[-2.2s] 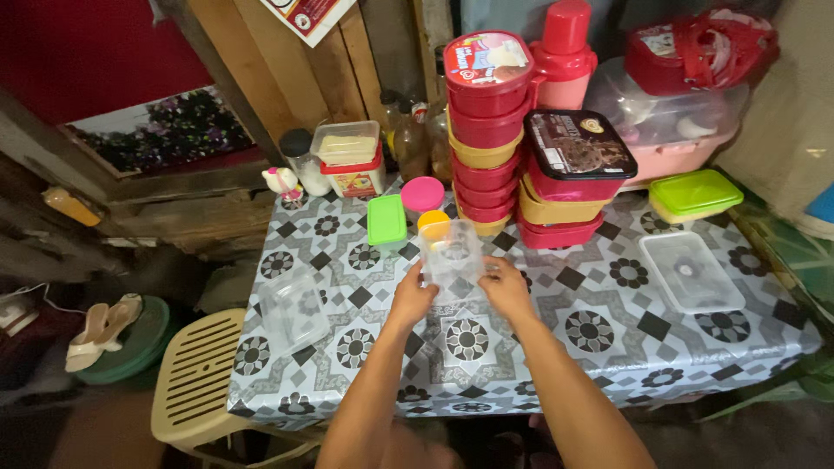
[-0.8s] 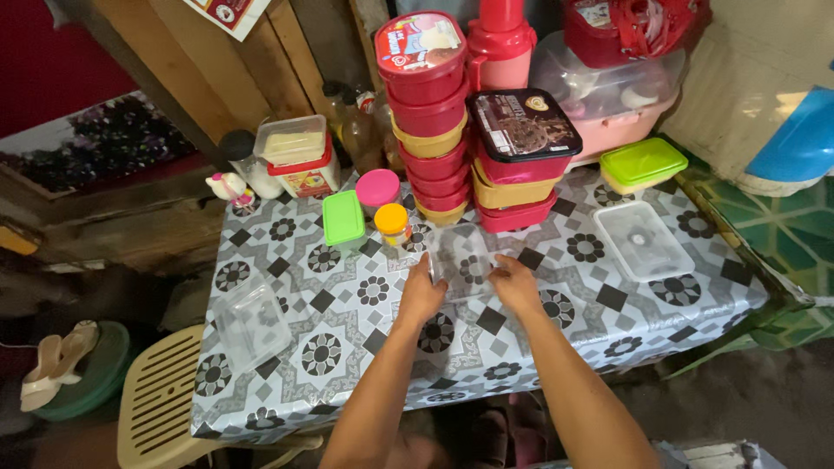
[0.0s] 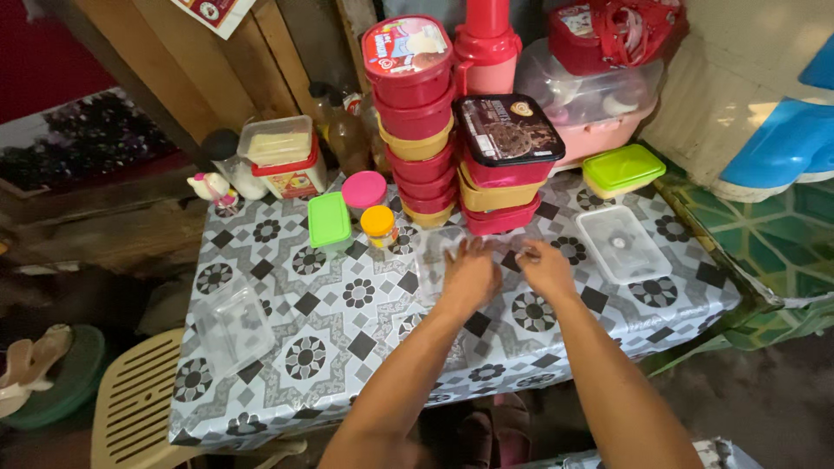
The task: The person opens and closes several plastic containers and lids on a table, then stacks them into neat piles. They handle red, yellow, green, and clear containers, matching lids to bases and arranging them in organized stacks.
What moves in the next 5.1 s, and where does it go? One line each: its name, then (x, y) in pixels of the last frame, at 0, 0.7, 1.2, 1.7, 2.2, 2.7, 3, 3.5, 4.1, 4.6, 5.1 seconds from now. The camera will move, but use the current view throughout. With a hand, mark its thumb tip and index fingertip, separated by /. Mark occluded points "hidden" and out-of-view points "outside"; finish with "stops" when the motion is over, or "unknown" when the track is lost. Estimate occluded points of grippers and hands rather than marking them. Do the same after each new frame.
clear plastic lid with white rim: (622, 244) (622, 244) (623, 243) (607, 246) (590, 249) (566, 243) (537, 246) (500, 244) (453, 247) (444, 254) (443, 259)
left hand: (493, 273)/(492, 244) (557, 277)/(550, 249) (572, 281)/(570, 262) (577, 281)/(573, 265) (569, 273)/(566, 261) (543, 273)/(547, 260) (511, 273)/(517, 259) (477, 263)/(469, 247) (426, 268)/(420, 257) (418, 270)/(412, 265) (421, 277)/(412, 270)
right hand: (518, 257)/(525, 242) (573, 267)/(581, 244) (609, 282)/(610, 271) (598, 279)/(599, 267) (575, 290)/(577, 277) (567, 285)/(571, 268) (565, 270)/(576, 251) (528, 267)/(534, 252) (482, 266)/(486, 248) (475, 265)/(476, 247) (475, 268)/(476, 253)

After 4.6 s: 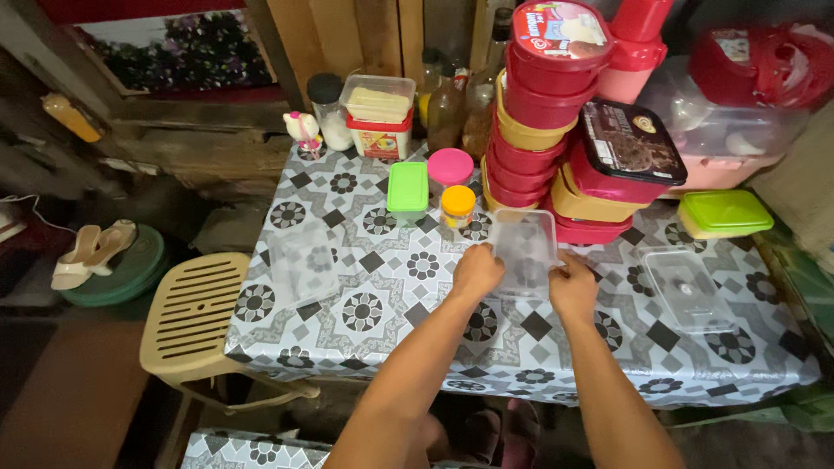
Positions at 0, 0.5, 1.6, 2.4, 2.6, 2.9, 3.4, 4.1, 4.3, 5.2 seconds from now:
clear plastic lid with white rim: (524, 251) (520, 255) (515, 260) (520, 264) stops
left hand: (497, 261)/(489, 254) (495, 268)/(485, 258) (481, 266)/(493, 234) (483, 303)/(492, 242) (484, 302)/(491, 236) (485, 304)/(488, 235) (485, 305)/(489, 239) (492, 310)/(487, 238) (491, 308)/(485, 240) (490, 275)/(488, 285)
right hand: (556, 271)/(560, 253) (552, 274)/(555, 259) (542, 281)/(546, 260) (527, 275)/(543, 238) (519, 268)/(543, 238) (512, 273)/(544, 242) (511, 272)/(543, 241) (512, 271)/(546, 242) (513, 272)/(546, 244) (534, 300)/(545, 271)

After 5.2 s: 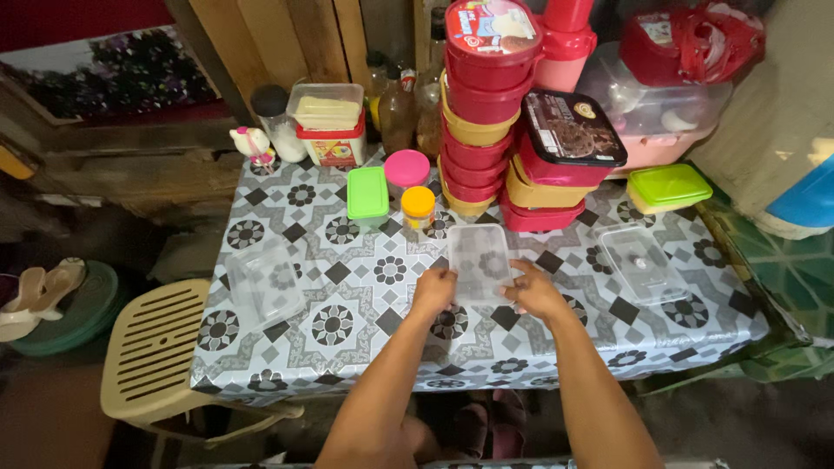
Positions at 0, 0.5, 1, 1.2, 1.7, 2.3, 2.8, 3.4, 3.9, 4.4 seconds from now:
clear rectangular plastic container: (480, 264) (455, 251) (398, 209) (383, 201) (366, 190) (367, 184) stops
clear plastic lid with white rim: (480, 262) (454, 247) (398, 205) (383, 198) (366, 187) (366, 180) stops
left hand: (455, 271)/(456, 281) (431, 260)/(427, 256) (375, 225)/(372, 220) (361, 214)/(358, 211) (346, 207)/(345, 205) (346, 198)/(345, 196) (343, 198)/(333, 191) (300, 226)/(289, 213) (251, 272)/(231, 259) (254, 289)/(236, 273)
right hand: (500, 291)/(509, 262) (487, 273)/(488, 253) (430, 240)/(430, 221) (414, 233)/(414, 215) (395, 222)/(397, 204) (392, 207)/(400, 195) (396, 211)/(405, 195) (404, 217)/(413, 201) (394, 224)/(397, 209) (342, 252)/(344, 238)

